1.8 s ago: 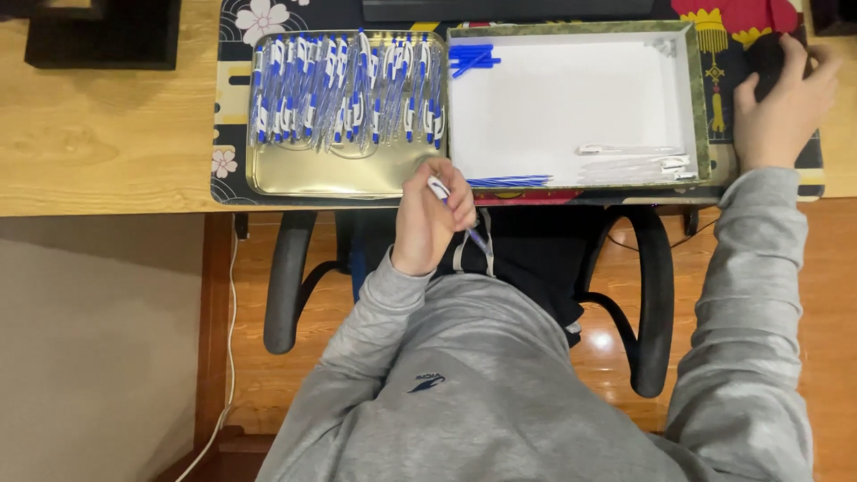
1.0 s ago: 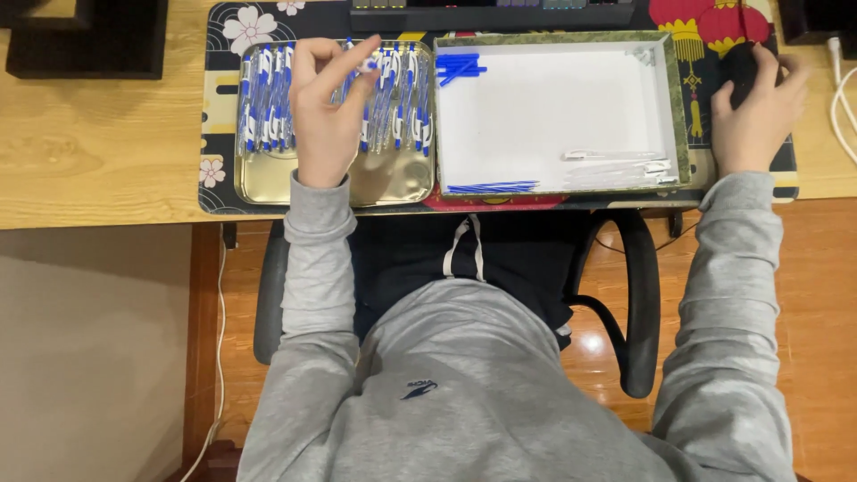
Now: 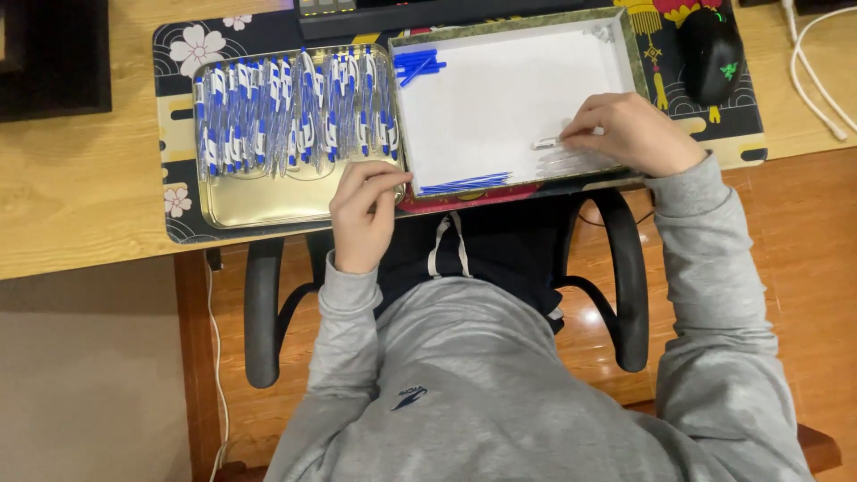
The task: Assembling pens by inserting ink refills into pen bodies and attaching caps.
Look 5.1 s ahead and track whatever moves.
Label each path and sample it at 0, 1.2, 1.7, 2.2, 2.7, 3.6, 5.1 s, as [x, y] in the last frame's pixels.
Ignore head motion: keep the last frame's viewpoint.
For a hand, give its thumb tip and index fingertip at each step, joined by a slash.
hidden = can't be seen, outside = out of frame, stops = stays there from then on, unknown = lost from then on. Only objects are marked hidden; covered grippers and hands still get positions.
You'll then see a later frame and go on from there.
clear pen barrel with white clip: [578, 138] [468, 224] [465, 230] [453, 224] [453, 221] [449, 217] [441, 207]
left hand: [384, 179]/[409, 177] [459, 210]/[456, 206] [457, 213]/[457, 207] [472, 221]/[483, 219] [472, 217]/[484, 197] [469, 216]/[464, 199] [454, 199]/[462, 187]
right hand: [568, 145]/[563, 139] [581, 68]/[599, 68] [573, 70]/[589, 61] [579, 58]/[594, 68] [571, 75]/[587, 84] [472, 204]/[472, 198] [479, 135]/[485, 81]

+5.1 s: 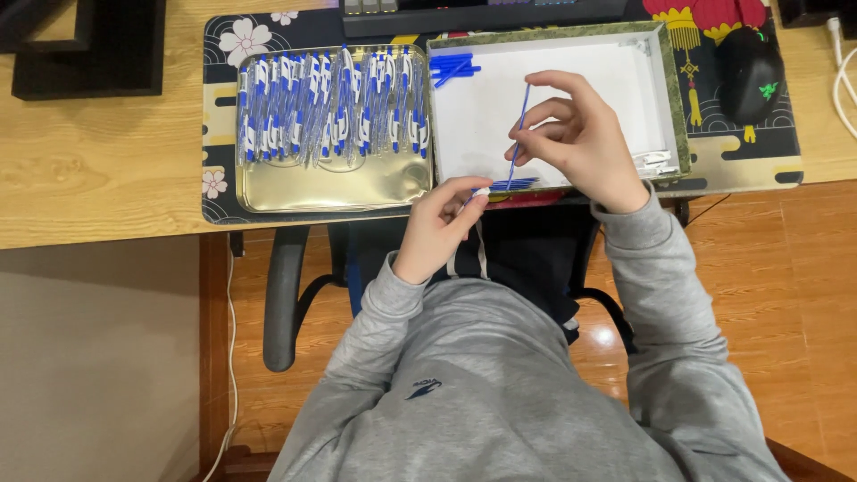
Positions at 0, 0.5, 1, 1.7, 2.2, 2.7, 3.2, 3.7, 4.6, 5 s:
clear pen barrel with white clip: [467, 206] [464, 203] [462, 202] [458, 201] [464, 201] [465, 203] [465, 203] [459, 201] [482, 225] [479, 225]
blue pen push cap: hidden hidden hidden hidden hidden hidden hidden [476, 110] [527, 207] [515, 209]
left hand: [484, 198]/[492, 186] [479, 196]/[484, 186] [473, 193]/[476, 180] [468, 191]/[474, 178] [477, 192]/[480, 184] [478, 194]/[481, 188] [478, 196]/[482, 189] [473, 194]/[478, 182] [501, 222]/[504, 207] [500, 220]/[500, 206]
right hand: [514, 136]/[525, 84] [539, 121]/[570, 95] [532, 127]/[560, 104] [523, 128]/[541, 109] [453, 117]/[444, 79] [459, 107]/[444, 82] [470, 92]/[464, 98] [466, 110]/[467, 105] [509, 218]/[501, 213] [531, 205]/[525, 198]

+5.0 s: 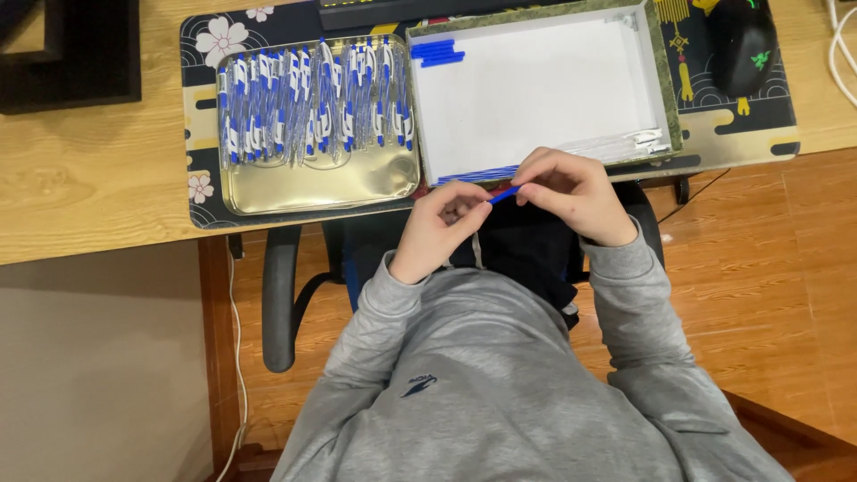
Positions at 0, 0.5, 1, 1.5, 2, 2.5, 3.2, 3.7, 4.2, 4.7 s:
clear pen barrel with white clip: [469, 214] [472, 215] [475, 215] [456, 205] [238, 111] hidden hidden hidden hidden hidden
clear pen barrel with white clip: hidden hidden hidden hidden hidden hidden [604, 130] [567, 120] [483, 164] [457, 147]
left hand: [489, 207]/[489, 193] [491, 207]/[491, 193] [496, 212]/[501, 194] [473, 198]/[478, 177] [265, 116]/[233, 87] [245, 77]/[230, 67] [344, 85]/[349, 69] [446, 141]/[451, 118] [435, 177]/[437, 177] [446, 185]/[451, 147]
right hand: [519, 191]/[513, 183] [496, 206]/[487, 196] [517, 214]/[491, 177] [533, 197]/[525, 131] [541, 189]/[542, 116] [578, 166]/[562, 115] [596, 138]/[587, 122] [558, 124]/[557, 112] [592, 37]/[605, 56] [620, 31]/[635, 50]

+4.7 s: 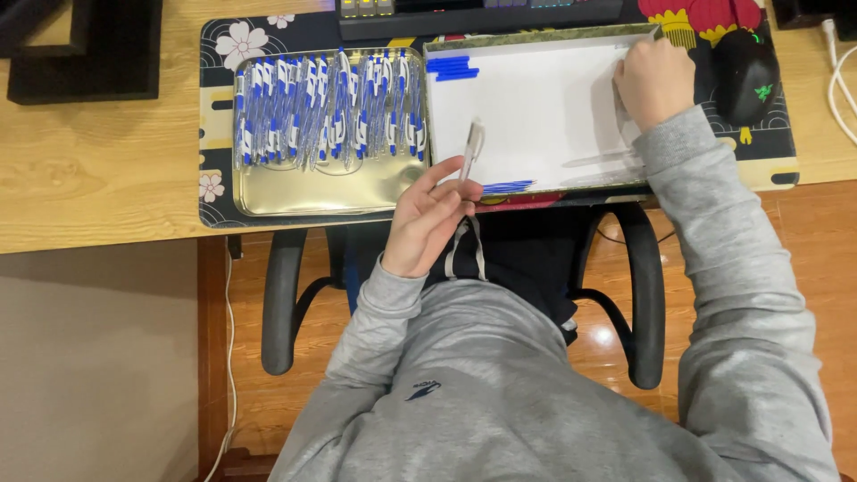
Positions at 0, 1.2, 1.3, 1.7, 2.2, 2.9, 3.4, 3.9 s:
clear pen barrel with white clip: [469, 161] [489, 192] [485, 199] [481, 201] [475, 197] [473, 201] [467, 207] [460, 204]
thin blue ink refill: hidden hidden hidden hidden hidden [511, 147] [533, 139] [530, 146]
left hand: [457, 197]/[463, 161] [486, 203]/[493, 183] [492, 205]/[493, 184] [487, 207]/[488, 190] [481, 201]/[481, 188] [477, 203]/[485, 192] [481, 209]/[492, 177] [476, 203]/[487, 173]
right hand: [627, 57]/[641, 75] [528, 167]/[518, 160] [523, 176]/[513, 172] [515, 188]/[498, 179] [485, 191]/[489, 181] [510, 149]/[494, 96] [534, 137]/[565, 95] [534, 143]/[569, 104]

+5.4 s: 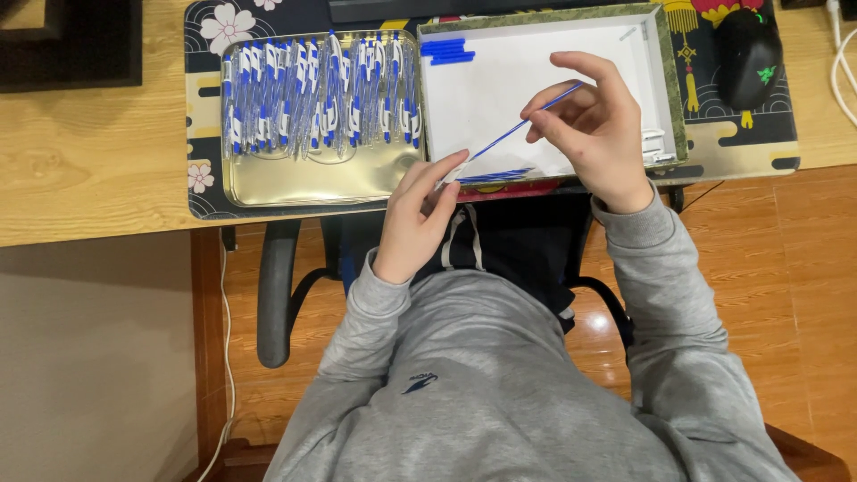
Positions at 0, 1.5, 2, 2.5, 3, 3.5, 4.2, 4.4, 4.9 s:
blue pen push cap: hidden hidden hidden hidden [491, 104] [494, 174] [481, 181] stops
left hand: [455, 185]/[465, 154] [459, 188]/[464, 164] [463, 192]/[469, 170] [471, 194]/[473, 178] [463, 189]/[466, 168] [471, 191]/[471, 179] stops
right hand: [532, 114]/[550, 62] [438, 101]/[436, 56] [451, 103]/[456, 82] [460, 72]/[469, 72] [492, 106]/[491, 97] [487, 179]/[478, 176] [484, 180]/[473, 178] [489, 171]/[477, 163] [482, 177]/[493, 164]

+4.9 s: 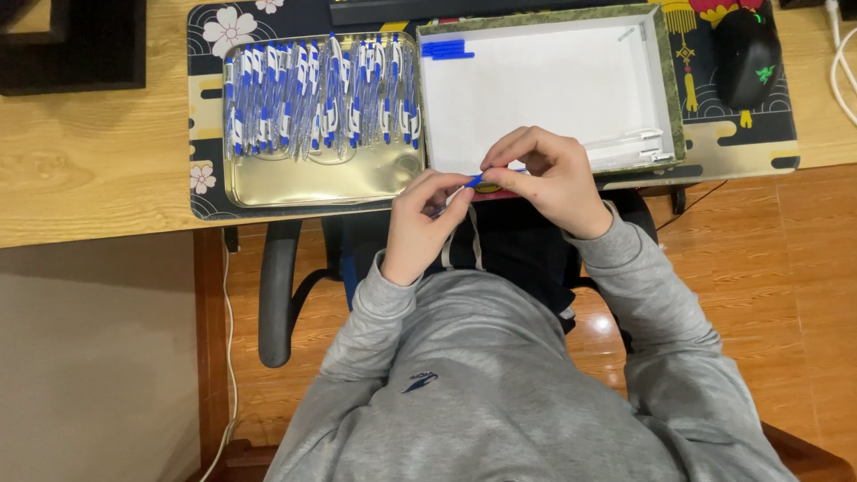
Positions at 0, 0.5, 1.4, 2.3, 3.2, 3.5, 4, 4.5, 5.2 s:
clear pen barrel with white clip: [449, 199] [447, 197] [442, 195] [422, 234] hidden hidden hidden hidden hidden
blue pen push cap: [477, 179] [476, 174] [455, 179] [393, 187] hidden hidden hidden hidden hidden
clear pen barrel with white clip: hidden hidden hidden hidden hidden [603, 142] [603, 142] [605, 142] [483, 191]
left hand: [471, 190]/[471, 181] [468, 189]/[470, 178] [457, 184]/[460, 176] [391, 172]/[413, 176] [343, 92]/[343, 71] [378, 129]/[377, 103] [383, 144]/[395, 113] [419, 163]/[430, 146] [472, 190]/[474, 193]
right hand: [483, 177]/[494, 164] [487, 161]/[497, 152] [488, 173]/[470, 173] [524, 160]/[503, 171] [543, 148]/[524, 155] [546, 147]/[528, 152] [581, 135]/[583, 117] [609, 142]/[603, 137] [499, 193]/[499, 184]

